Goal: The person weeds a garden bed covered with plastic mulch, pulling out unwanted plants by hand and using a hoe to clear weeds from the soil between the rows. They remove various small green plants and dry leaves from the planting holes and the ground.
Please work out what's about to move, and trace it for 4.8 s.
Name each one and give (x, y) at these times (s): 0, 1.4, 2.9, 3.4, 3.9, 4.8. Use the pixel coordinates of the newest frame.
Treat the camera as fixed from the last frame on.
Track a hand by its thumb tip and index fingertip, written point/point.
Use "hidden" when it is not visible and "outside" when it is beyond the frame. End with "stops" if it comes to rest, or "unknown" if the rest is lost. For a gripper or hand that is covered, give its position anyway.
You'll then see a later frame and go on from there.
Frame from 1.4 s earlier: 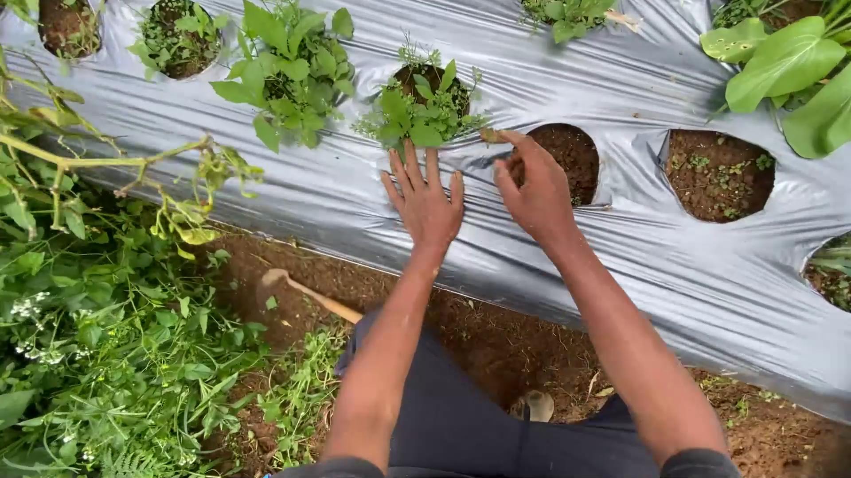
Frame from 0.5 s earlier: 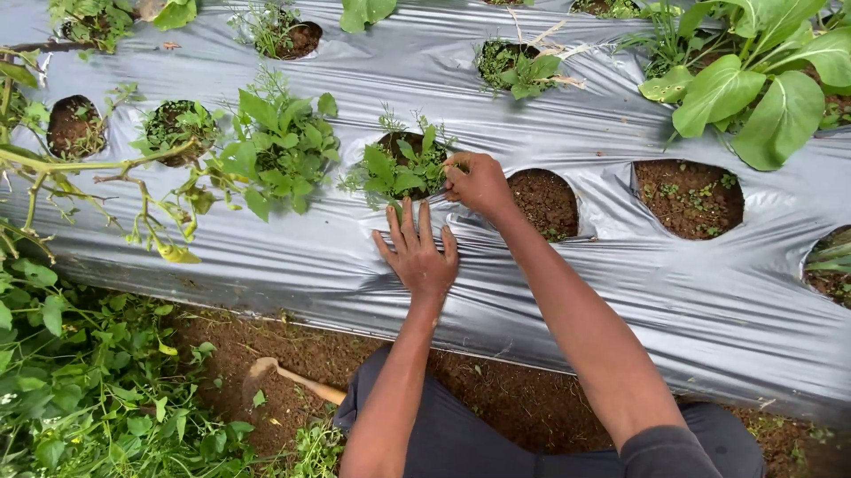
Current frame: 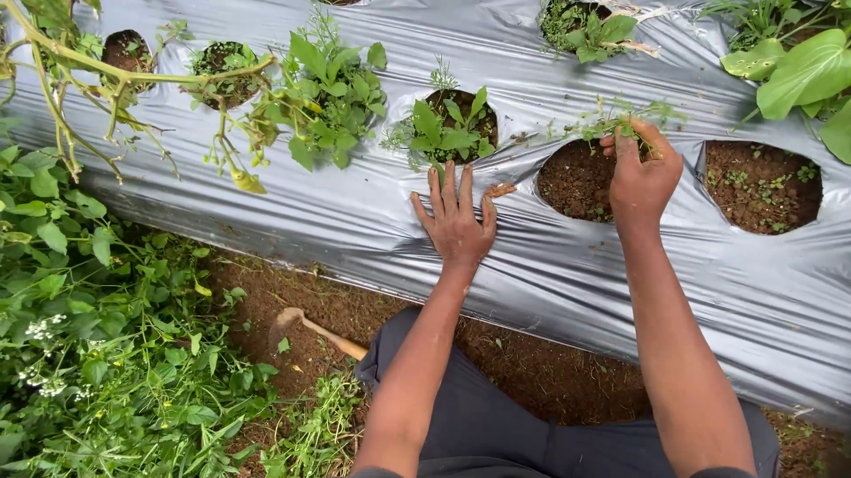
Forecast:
bunch of green weeds: (622, 122) (659, 151) (656, 161) (655, 158) (662, 157) (648, 168)
left hand: (481, 195)/(468, 167) (420, 137)/(414, 129) (586, 176)/(603, 150) (487, 150)/(490, 150) (590, 114)/(603, 112) (513, 154)/(511, 142)
right hand: (624, 133)/(623, 120) (651, 177)/(650, 158) (648, 172)/(648, 164) (643, 172)/(644, 160) (650, 170)/(649, 157) (636, 178)/(638, 170)

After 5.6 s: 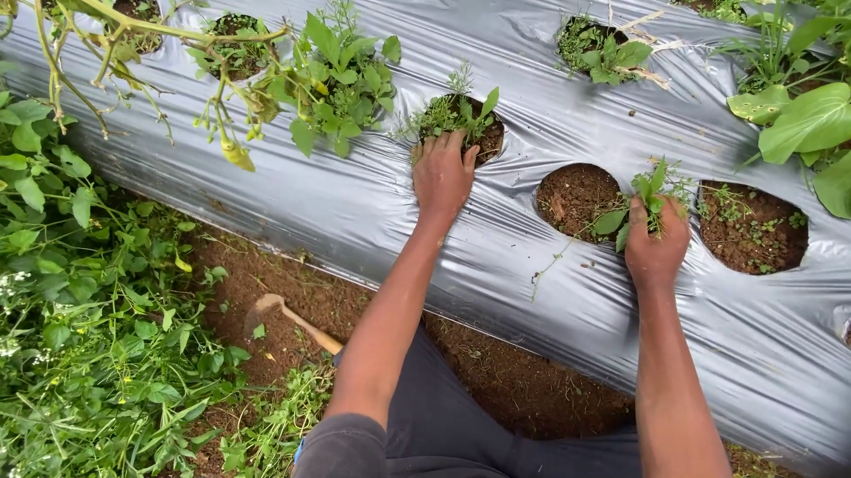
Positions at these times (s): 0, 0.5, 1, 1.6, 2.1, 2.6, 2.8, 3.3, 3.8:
small weed with pointed leaves: (468, 119) (468, 119) (468, 119) (468, 119) (468, 119) (480, 122) (481, 137) (394, 133) (441, 127)
left hand: (474, 148)/(465, 134) (458, 141)/(459, 140) (460, 137)/(455, 125) (463, 150)/(459, 136) (468, 148)/(469, 139) (474, 139)/(471, 133) (470, 152)/(470, 141) (395, 147)/(394, 155) (441, 152)/(426, 128)

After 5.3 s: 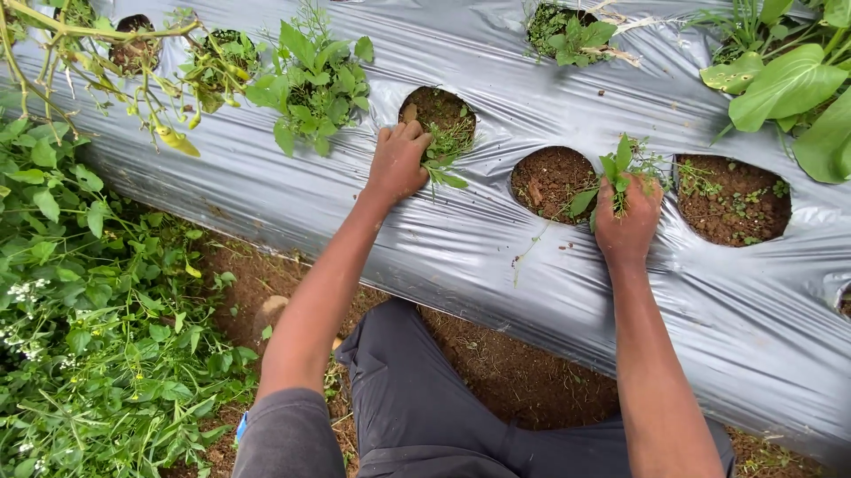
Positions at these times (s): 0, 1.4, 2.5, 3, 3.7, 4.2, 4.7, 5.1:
bunch of green weeds: (620, 173) (619, 173) (535, 180) (537, 181) (540, 164) stops
small weed with pointed leaves: (443, 157) (571, 177) hidden hidden hidden hidden hidden hidden
left hand: (418, 168)/(429, 148) (553, 199)/(559, 145) (528, 186)/(525, 159) (526, 188)/(514, 156) (527, 109)/(510, 87) (503, 30)/outside (505, 19)/outside (507, 19)/outside
right hand: (604, 182)/(608, 178) (606, 183)/(610, 179) (544, 207)/(556, 178) (620, 87)/(643, 69) (613, 63)/(655, 44) (607, 64)/(653, 42) (610, 51)/(654, 37) outside

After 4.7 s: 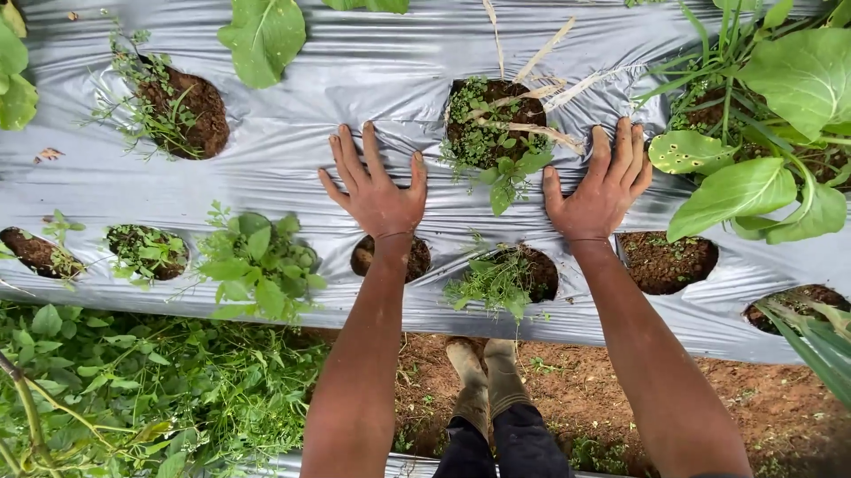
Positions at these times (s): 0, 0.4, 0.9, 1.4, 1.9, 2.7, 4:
weed sprig with oval leaves: (511, 175) (511, 175) (530, 167) (506, 200) (539, 175) (540, 198) (540, 198)
right hand: (546, 167)/(596, 128) (605, 137)/(626, 111) (455, 155)/(467, 124) (493, 150)/(491, 135) (545, 147)/(544, 147) (540, 221)/(582, 163) (528, 263)/(555, 228)

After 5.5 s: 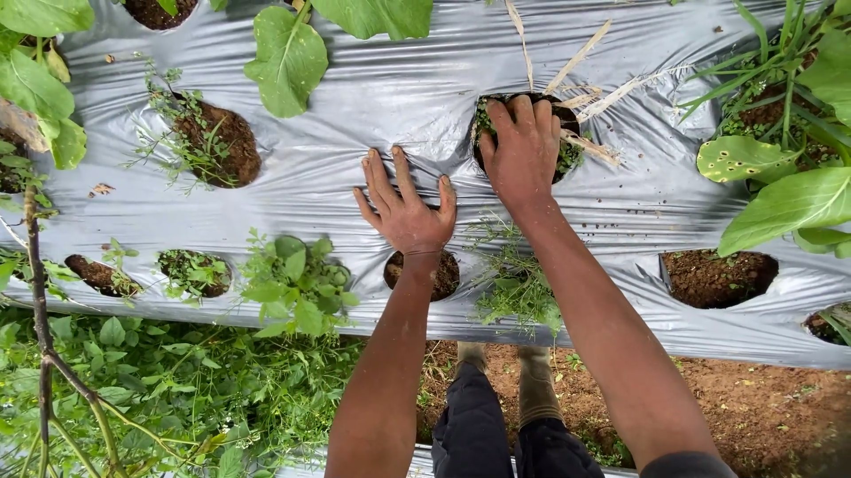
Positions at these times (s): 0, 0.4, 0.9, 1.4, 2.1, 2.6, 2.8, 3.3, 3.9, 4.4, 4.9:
dry pale stalk: (581, 142) (581, 142) (581, 142) (602, 151) (577, 187) (560, 230) (562, 235) (544, 217) stops
right hand: (483, 133)/(488, 107) (494, 128)/(489, 112) (535, 161)/(534, 145) (535, 133)/(525, 120) (510, 196)/(512, 186) (553, 280)/(554, 248) (554, 268)/(563, 240) (580, 172)/(572, 140) (559, 231)/(558, 214) (643, 267)/(673, 233) (641, 267)/(672, 233)

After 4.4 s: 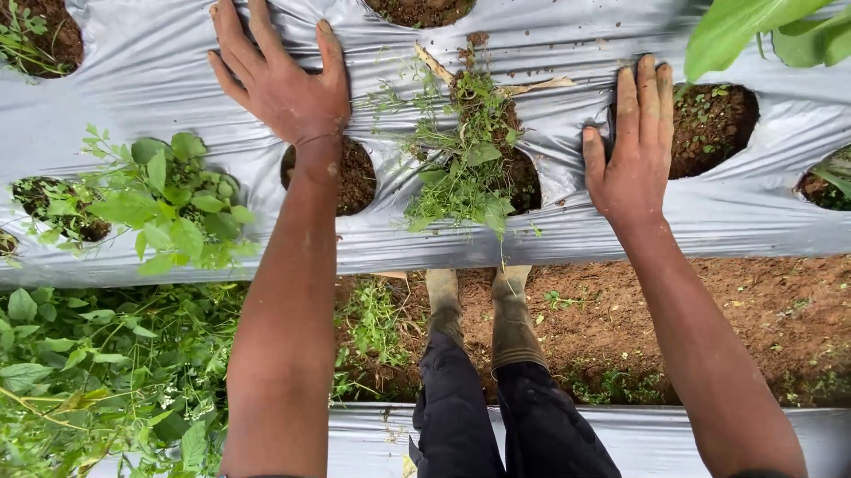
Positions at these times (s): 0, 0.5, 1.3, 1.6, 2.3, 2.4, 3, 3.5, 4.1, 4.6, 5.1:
bunch of green weeds: (463, 157) (463, 157) (470, 177) (463, 185) (452, 250) (452, 264) (361, 199) (365, 90) stops
dry pale stalk: (485, 88) (485, 88) (463, 141) (467, 151) (454, 198) (456, 210) (335, 118) (325, 54) stops
bushy broad-leaved weed: (170, 202) (170, 202) (170, 202) (170, 202) (170, 202) (170, 202) (170, 202) (170, 202) (170, 202) (170, 202) (202, 219)
right hand: (591, 124)/(626, 70) (592, 131)/(627, 78) (586, 134)/(622, 81) (588, 132)/(623, 80) (596, 133)/(631, 80) (594, 135)/(630, 80) (591, 138)/(626, 87) (590, 149)/(626, 94) (459, 236)/(458, 202) (197, 270)/(185, 162) (215, 213)/(198, 191)

